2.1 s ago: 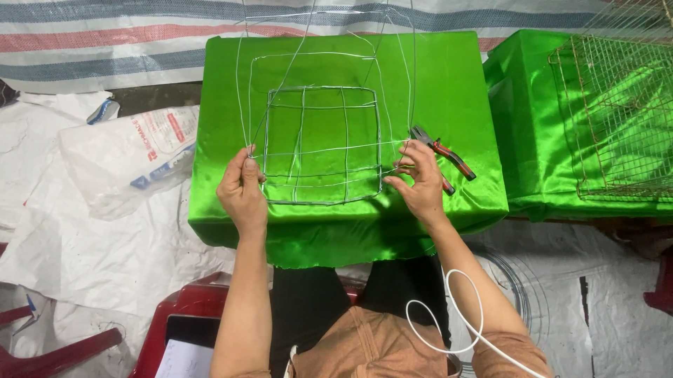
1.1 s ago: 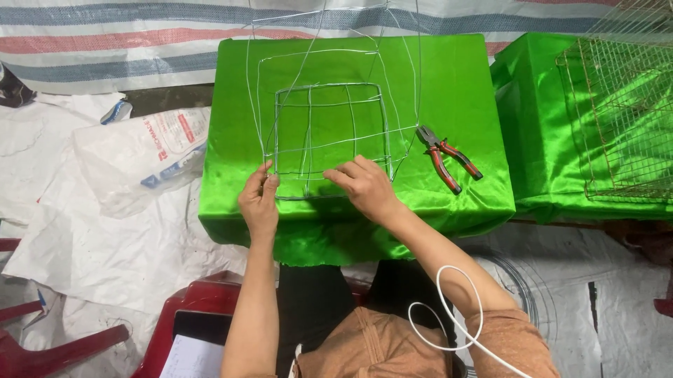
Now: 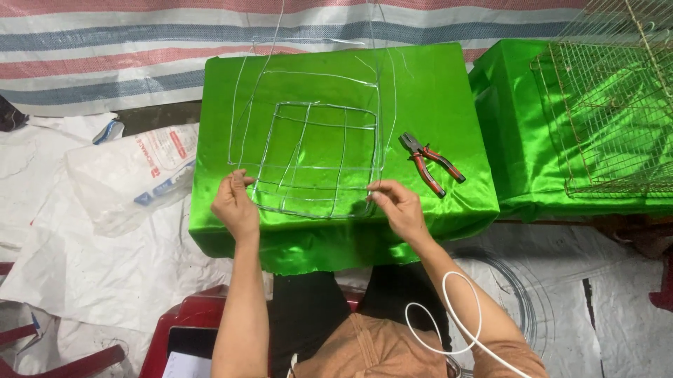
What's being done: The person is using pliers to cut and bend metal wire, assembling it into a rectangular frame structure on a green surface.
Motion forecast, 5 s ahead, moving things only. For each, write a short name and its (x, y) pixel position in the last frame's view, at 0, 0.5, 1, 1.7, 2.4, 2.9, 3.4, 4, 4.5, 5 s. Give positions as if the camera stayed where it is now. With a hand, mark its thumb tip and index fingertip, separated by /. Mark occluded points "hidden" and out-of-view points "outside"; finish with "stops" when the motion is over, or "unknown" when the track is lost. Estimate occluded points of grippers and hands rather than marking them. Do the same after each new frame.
silver wire cage frame: (313, 131) (298, 133) (300, 125) (305, 132) (299, 133) stops
left hand: (235, 175)/(247, 175) (204, 117)/(208, 107) (342, 245)/(348, 233) (398, 143)/(397, 121) (401, 131)/(403, 137) (396, 134)/(402, 133) (384, 130)/(384, 103) (382, 127)/(390, 111) (380, 127)/(386, 123) (366, 136)/(374, 135)
right hand: (374, 195)/(371, 188) (305, 249)/(292, 215) (416, 152)/(419, 136) (395, 145)/(399, 141) (403, 141)/(405, 143) (399, 122)/(399, 121) (388, 126)/(389, 125) (384, 133)/(392, 133) (393, 137)/(396, 131) (394, 132)/(390, 136)

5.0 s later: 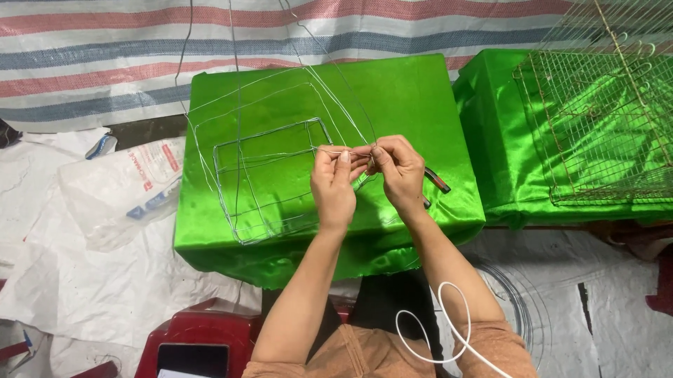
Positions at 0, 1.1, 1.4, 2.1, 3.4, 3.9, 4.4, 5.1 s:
silver wire cage frame: (276, 155) (266, 160) (272, 158) (270, 150) (274, 127) stops
left hand: (344, 152)/(353, 151) (361, 186)/(361, 160) (328, 199)/(330, 175) (238, 229)/(241, 221) (247, 195)/(240, 200) (247, 197)/(242, 204) (235, 194)/(231, 199) (224, 191)/(222, 193)
right hand: (373, 147)/(369, 151) (403, 141)/(397, 137) (416, 129)/(408, 123) (370, 175)/(365, 168) (296, 183)/(297, 177) (365, 167)/(377, 155) (356, 162)/(356, 164) (349, 164)/(353, 170)

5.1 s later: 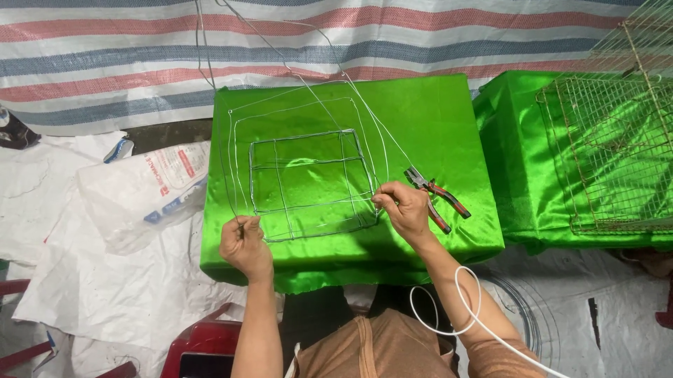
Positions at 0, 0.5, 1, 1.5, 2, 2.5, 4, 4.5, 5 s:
left hand: (251, 217)/(249, 218) (205, 186)/(205, 170) (235, 110)/(238, 108) (228, 106)/(219, 92) (230, 108)/(237, 116) (229, 109)/(236, 115) (208, 259)/(196, 248) (274, 276)/(269, 264) (253, 272)/(248, 260)
right hand: (375, 194)/(377, 199) (376, 196)/(376, 198) (376, 194)/(377, 194) (376, 193)/(378, 197) (376, 196)/(378, 199) (377, 194)/(378, 197) (413, 208)/(409, 201) (418, 213)/(413, 208) (426, 211)/(421, 205)

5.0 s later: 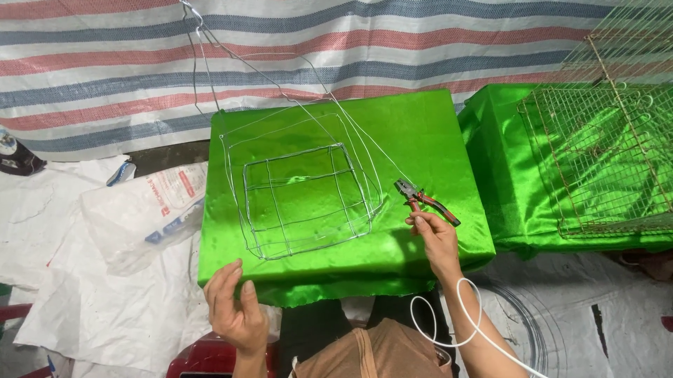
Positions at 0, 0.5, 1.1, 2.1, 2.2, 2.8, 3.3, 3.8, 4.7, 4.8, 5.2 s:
left hand: (247, 283)/(242, 271) (309, 197)/(305, 171) (314, 97)/(319, 107) (327, 92)/(319, 98) (328, 91)/(320, 97) (328, 102)/(318, 103) (313, 108)/(304, 112) (327, 103)/(337, 103) (329, 108)/(340, 104) stops
right hand: (417, 219)/(411, 214) (415, 214)/(409, 210) (373, 123)/(371, 118) (332, 95)/(332, 102) (332, 94)/(331, 100) (332, 101)/(328, 98) (369, 107)/(367, 106) (356, 149)/(359, 143) (378, 181)/(370, 173) (380, 196)/(374, 181) (374, 201)/(363, 195)

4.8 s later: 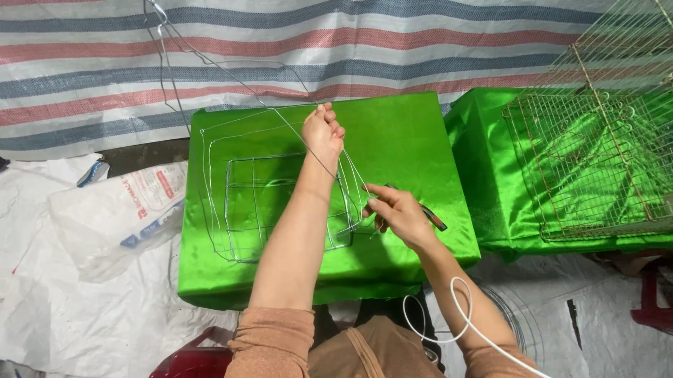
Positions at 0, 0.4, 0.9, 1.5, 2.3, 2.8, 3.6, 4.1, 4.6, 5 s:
left hand: (318, 108)/(330, 105) (322, 108)/(332, 105) (329, 106)/(340, 107) (319, 196)/(323, 182) (364, 245)/(371, 240) (382, 247)/(387, 228) (391, 218)/(394, 216) (402, 225)/(402, 220) (402, 237)/(406, 238) (392, 241)/(399, 237)
right hand: (370, 200)/(365, 185) (365, 206)/(354, 199) (345, 216)/(343, 233) (365, 210)/(348, 210) (375, 225)/(366, 210) (395, 229)/(389, 219) (400, 226)/(383, 230) (379, 177)/(371, 177) (374, 167)/(367, 165) (371, 168)/(365, 166)

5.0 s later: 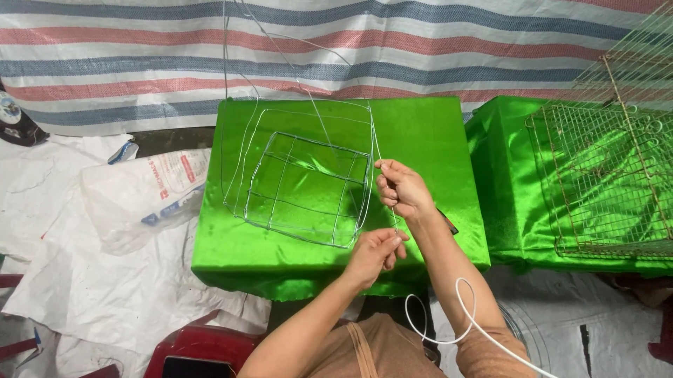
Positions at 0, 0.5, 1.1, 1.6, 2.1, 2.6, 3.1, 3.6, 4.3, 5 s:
red and black pliers: (428, 215) (428, 215) (428, 215) (428, 215) (428, 215) (422, 214) (427, 206) (425, 284) (423, 271) (429, 263)
left hand: (399, 239)/(407, 236) (397, 245)/(398, 229) (412, 248)/(418, 240) (402, 239)/(401, 240) (399, 231)/(400, 225) (402, 224)/(410, 216) (408, 215)/(413, 208) (413, 218)/(416, 212) (411, 219)/(413, 214) (410, 210)/(416, 214)
right hand: (385, 166)/(379, 163) (391, 207)/(384, 202) (402, 216)/(397, 213) (390, 216)/(386, 209) (396, 216)/(388, 210) (428, 225)/(432, 221) (426, 217)/(434, 221) (431, 315)/(405, 294) (430, 300)/(415, 277) (434, 297)/(427, 290)

